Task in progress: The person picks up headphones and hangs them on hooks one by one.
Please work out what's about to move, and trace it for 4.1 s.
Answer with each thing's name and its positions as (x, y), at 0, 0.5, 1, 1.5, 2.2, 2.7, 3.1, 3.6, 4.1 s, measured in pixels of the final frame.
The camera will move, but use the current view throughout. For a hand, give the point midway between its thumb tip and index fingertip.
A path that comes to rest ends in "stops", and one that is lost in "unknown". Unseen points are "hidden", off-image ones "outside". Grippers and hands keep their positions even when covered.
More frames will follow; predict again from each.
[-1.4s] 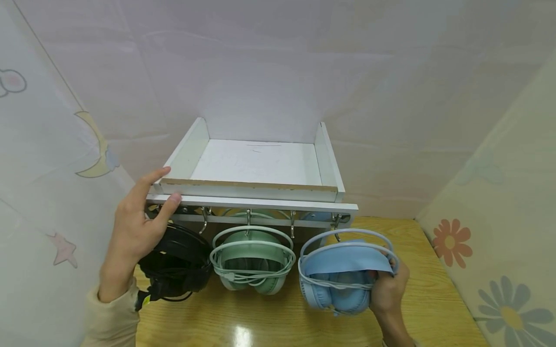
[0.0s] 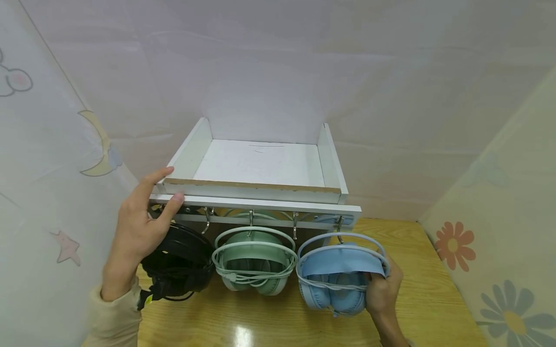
right hand: (380, 265) (379, 266) (375, 265) (374, 264) (378, 266) (373, 265) (366, 259) stops

